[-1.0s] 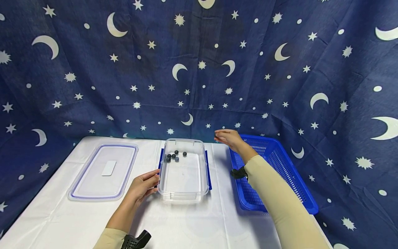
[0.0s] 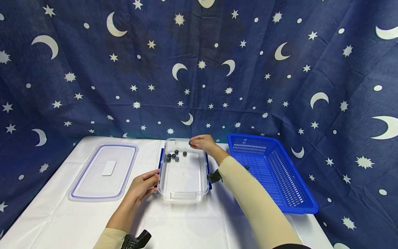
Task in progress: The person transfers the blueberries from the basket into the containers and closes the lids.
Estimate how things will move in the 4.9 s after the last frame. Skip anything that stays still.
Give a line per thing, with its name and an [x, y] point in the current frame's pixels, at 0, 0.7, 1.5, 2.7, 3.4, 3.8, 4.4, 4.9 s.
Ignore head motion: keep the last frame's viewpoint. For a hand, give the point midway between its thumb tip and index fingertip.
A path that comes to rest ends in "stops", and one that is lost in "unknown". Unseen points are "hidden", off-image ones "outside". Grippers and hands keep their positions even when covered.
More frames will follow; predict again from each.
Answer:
dark blueberry: [190, 143] [181, 153] stops
right hand: [191, 141] [183, 153] [203, 137] [249, 166] [248, 168] [248, 165] [246, 164] [245, 161]

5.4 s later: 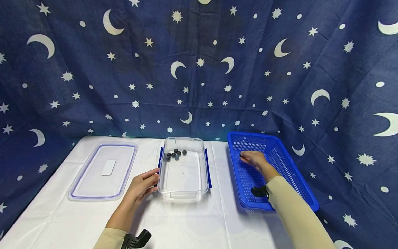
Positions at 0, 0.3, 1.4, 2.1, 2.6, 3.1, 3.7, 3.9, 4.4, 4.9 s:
dark blueberry: [241, 156] [240, 150] [222, 137] [197, 139] [188, 144] [182, 149] [181, 156] stops
right hand: [243, 154] [242, 149] [225, 135] [199, 139] [190, 143] [183, 148] [182, 156] [183, 154] [202, 140] [204, 145]

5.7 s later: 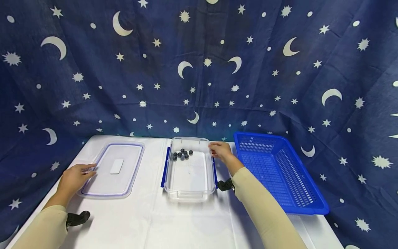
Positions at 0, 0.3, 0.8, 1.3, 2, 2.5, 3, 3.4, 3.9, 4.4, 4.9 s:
clear plastic lid with blue seal: [114, 168] [114, 168] [114, 168] [114, 168] [113, 169] [117, 158] [142, 151] [162, 153] [173, 156] [177, 154] [178, 152]
left hand: [94, 171] [91, 173] [91, 172] [92, 173] [91, 172] [95, 161] [117, 152] [137, 154] [149, 156] [155, 157] [183, 181]
right hand: [210, 145] [210, 145] [165, 129] [132, 166] [135, 167] [141, 155] [166, 146] [188, 140] [198, 138] [202, 138] [204, 138]

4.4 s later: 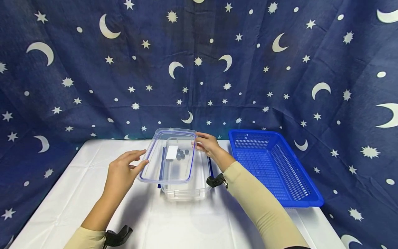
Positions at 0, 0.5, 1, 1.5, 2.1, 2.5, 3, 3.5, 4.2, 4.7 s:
clear plastic lid with blue seal: [170, 154] [171, 152] [171, 153] [170, 155] [177, 143] [172, 136] [160, 139] [158, 142] [169, 149] [176, 153]
left hand: [148, 158] [177, 181] [177, 180] [179, 180] [168, 168] [153, 163] [137, 165] [128, 166] [143, 176] [154, 180]
right hand: [196, 137] [198, 137] [198, 137] [197, 138] [202, 125] [186, 136] [186, 136] [190, 134] [197, 134] [201, 135]

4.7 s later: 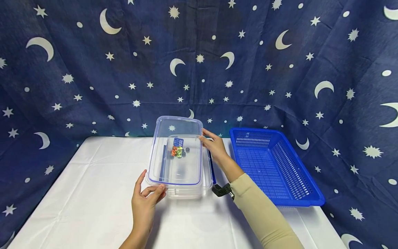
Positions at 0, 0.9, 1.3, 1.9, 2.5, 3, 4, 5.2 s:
clear plastic lid with blue seal: [177, 151] [184, 155] [185, 157] stops
left hand: [155, 178] [163, 181] stops
right hand: [202, 133] [206, 138] [206, 140] [206, 142] stops

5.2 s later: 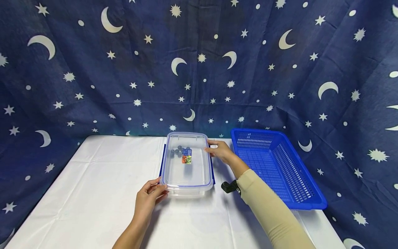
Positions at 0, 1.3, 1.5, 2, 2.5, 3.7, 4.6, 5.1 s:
left hand: [164, 183] [165, 151] [167, 151] [166, 151] [164, 154] [166, 153] stops

